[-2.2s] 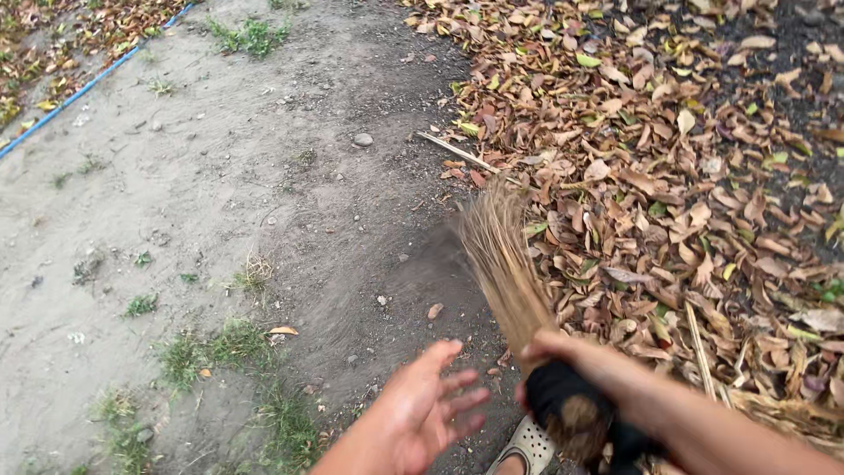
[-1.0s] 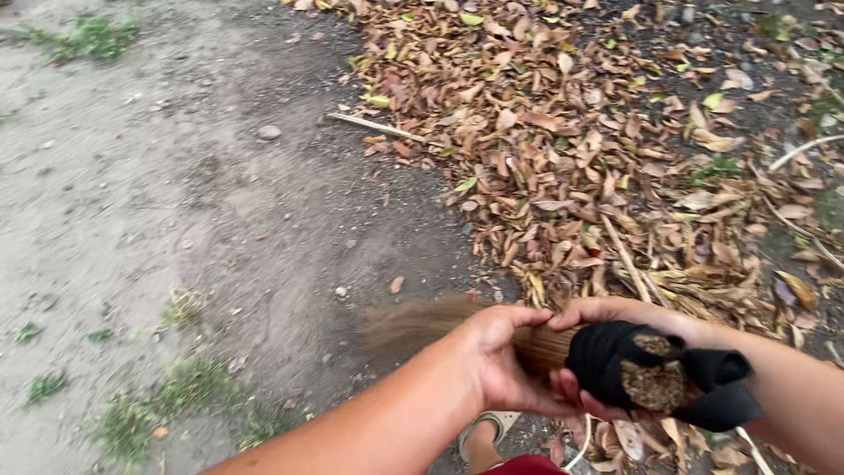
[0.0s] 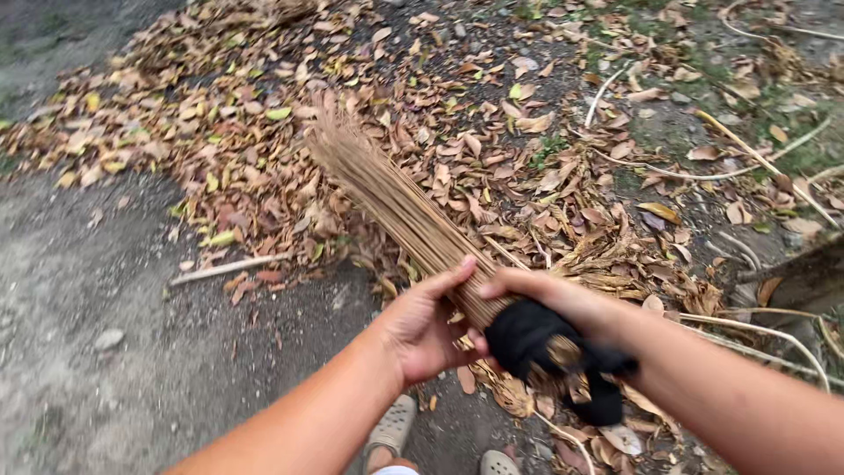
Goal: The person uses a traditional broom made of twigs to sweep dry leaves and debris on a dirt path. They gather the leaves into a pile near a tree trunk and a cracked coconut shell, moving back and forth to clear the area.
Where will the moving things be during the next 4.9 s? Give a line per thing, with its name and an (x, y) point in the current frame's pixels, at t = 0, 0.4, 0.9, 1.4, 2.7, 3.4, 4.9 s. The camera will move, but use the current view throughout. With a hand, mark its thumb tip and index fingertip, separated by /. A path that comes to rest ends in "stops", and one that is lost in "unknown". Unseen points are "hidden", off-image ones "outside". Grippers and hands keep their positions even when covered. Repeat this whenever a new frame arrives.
twig broom with black-wrapped handle: (442, 251) (408, 313) (452, 402) outside (284, 291) (254, 366) (354, 353)
left hand: (459, 250)/(482, 277) (439, 335)/(463, 362) outside/(451, 425) outside (228, 366)/(267, 371) (256, 385)/(261, 411) (323, 381)/(330, 394)
right hand: (483, 291)/(477, 329) (411, 441)/(484, 360) outside outside (177, 375)/(235, 388) (199, 390)/(229, 384) (234, 430)/(295, 420)

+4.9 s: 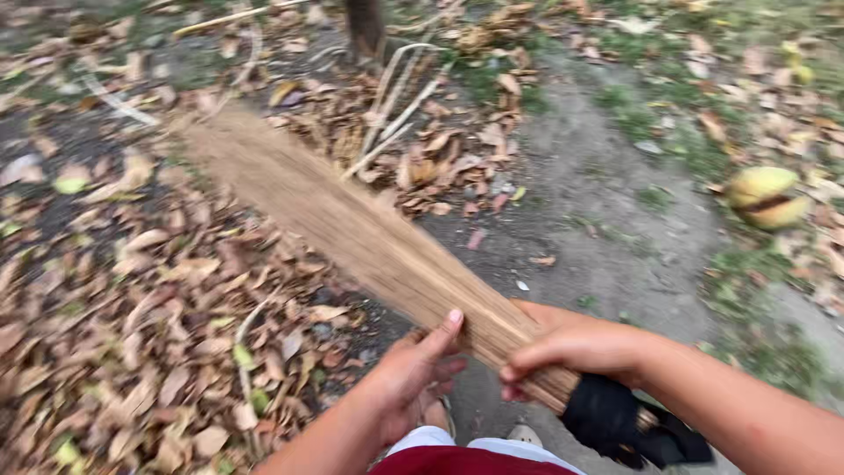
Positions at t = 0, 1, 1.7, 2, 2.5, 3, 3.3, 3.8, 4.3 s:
twig broom with black-wrapped handle: (422, 284) (688, 363) (753, 265) (771, 231) (600, 198) (735, 56) (623, 113) (604, 97) (358, 218)
long stalk with withered fronds: (374, 157) (374, 157) (374, 157) (374, 157) (374, 157) (374, 157) (374, 157) (374, 157) (297, 135)
left hand: (448, 314)/(449, 333) (572, 361)/(564, 362) (568, 273)/(570, 279) (560, 204)/(559, 216) (521, 202)/(524, 210) (569, 134)/(571, 143) (593, 149)/(591, 166) (630, 93)/(648, 113) (353, 211)/(372, 205)
right hand: (509, 368)/(485, 334) (696, 402)/(693, 418) (736, 273)/(727, 291) (842, 252)/(817, 284) (633, 213)/(626, 229) (752, 62)/(752, 87) (624, 132)/(630, 142) (656, 104)/(653, 123) (377, 223)/(389, 238)

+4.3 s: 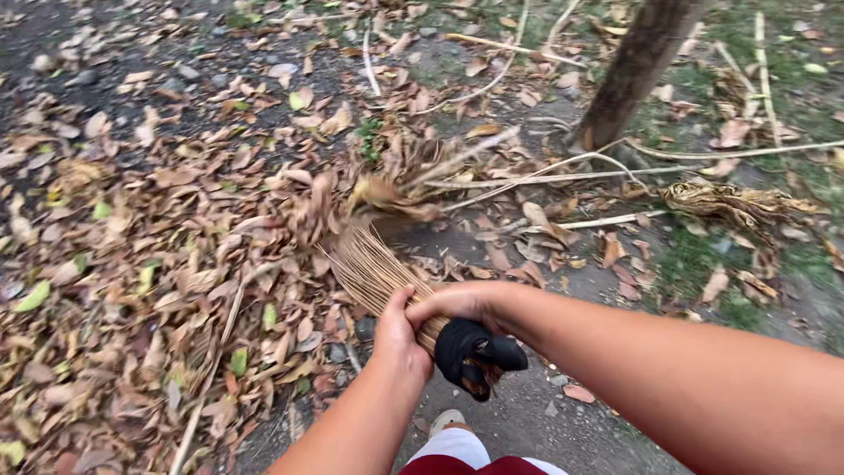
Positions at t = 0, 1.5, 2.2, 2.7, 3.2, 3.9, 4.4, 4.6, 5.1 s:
twig broom with black-wrapped handle: (406, 301) outside outside outside outside outside outside outside outside
long stalk with withered fronds: (442, 172) (375, 164) stops
left hand: (411, 289)/(435, 294) (726, 463)/outside outside outside outside outside outside outside outside
right hand: (409, 327)/(414, 346) outside outside outside outside outside outside outside outside

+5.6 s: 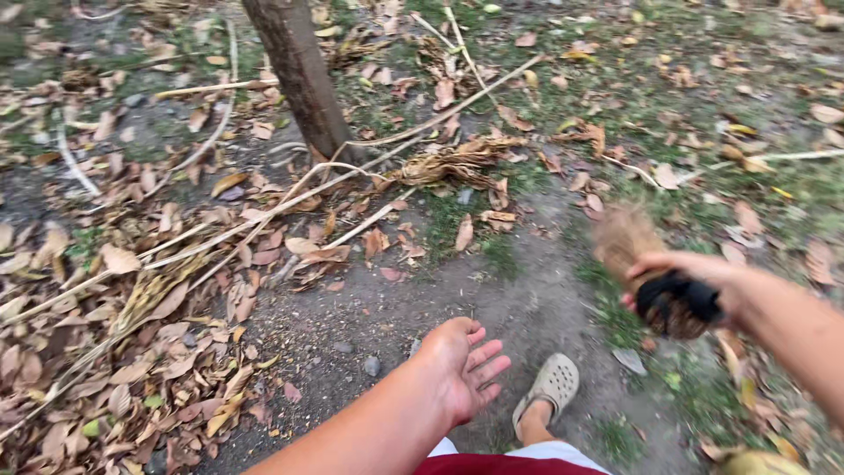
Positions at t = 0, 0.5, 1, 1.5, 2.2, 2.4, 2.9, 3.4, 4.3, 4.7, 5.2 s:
twig broom with black-wrapped handle: (642, 264) (692, 264) (577, 269) (636, 110) (574, 61) (566, 76) (464, 92) (339, 120) (267, 151) (257, 130) (303, 75)
tangled bundle of dried fronds: (455, 164) (455, 164) (455, 164) (455, 164) (455, 164) (455, 164) hidden hidden hidden hidden (283, 224)
left hand: (474, 327)/(486, 332) (553, 287)/(546, 295) (506, 264)/(504, 292) (490, 200)/(494, 219) (487, 115)/(502, 147) (490, 135)/(498, 163) (415, 101)/(440, 111) (320, 124)/(337, 127) (274, 139)/(292, 139) (266, 111)/(287, 114) (332, 67)/(342, 84)
right hand: (629, 273)/(624, 306) (771, 294)/(734, 302) (612, 269)/(603, 294) (641, 128)/(647, 151) (615, 72)/(587, 62) (591, 92)/(580, 69) (517, 62)/(467, 78) (379, 99)/(351, 116) (318, 136)/(298, 136) (295, 113)/(280, 127) (349, 76)/(343, 88)

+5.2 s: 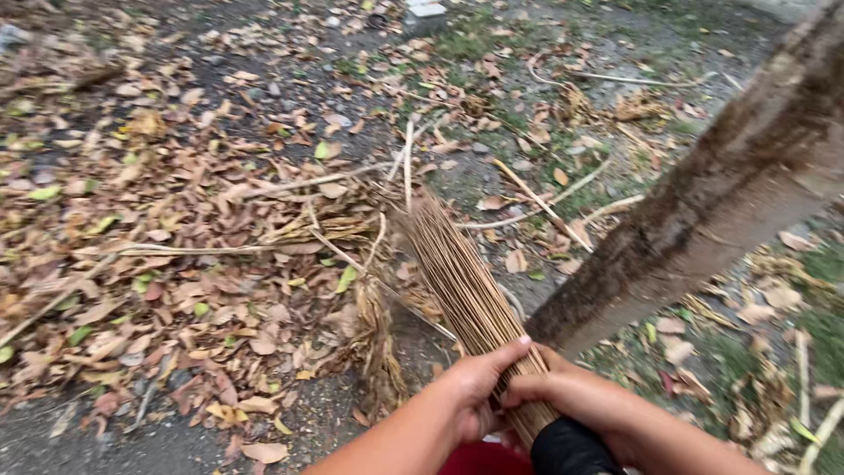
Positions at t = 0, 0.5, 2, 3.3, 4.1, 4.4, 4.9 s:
twig broom with black-wrapped handle: (485, 323) (423, 329) outside outside outside outside outside
tangled bundle of dried fronds: (376, 350) (289, 320) hidden hidden (246, 352) stops
long thin curved stalk: hidden (571, 380) (393, 372) stops
left hand: (522, 345)/(519, 358) (449, 341)/(399, 343) outside outside outside outside outside
right hand: (508, 395)/(502, 378) (444, 380)/(436, 402) outside outside outside outside outside

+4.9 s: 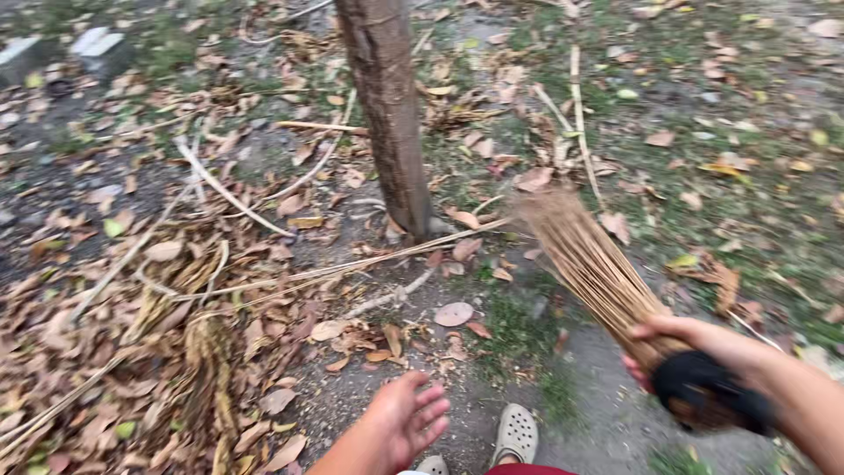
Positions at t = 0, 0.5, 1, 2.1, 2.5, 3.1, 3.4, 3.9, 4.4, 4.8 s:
twig broom with black-wrapped handle: (620, 303) (591, 350) (403, 416) outside outside outside outside outside outside outside
tangled bundle of dried fronds: (211, 369) (211, 369) (211, 369) (211, 369) (211, 369) outside outside outside outside outside
pale stick with bent tip: (59, 406) (59, 406) (59, 406) (59, 406) (59, 406) outside outside outside outside outside
long thin curved stalk: (363, 264) (363, 264) (363, 264) (363, 264) (363, 264) (222, 306) (155, 303) (145, 288) (217, 335) (217, 335)
left hand: (421, 377)/(430, 380) (424, 387)/(432, 389) (403, 382)/(441, 421) outside outside outside/(45, 466) outside outside outside outside
right hand: (637, 331)/(630, 356) (653, 370)/(642, 384) (410, 448)/(414, 473) outside outside outside outside outside outside outside

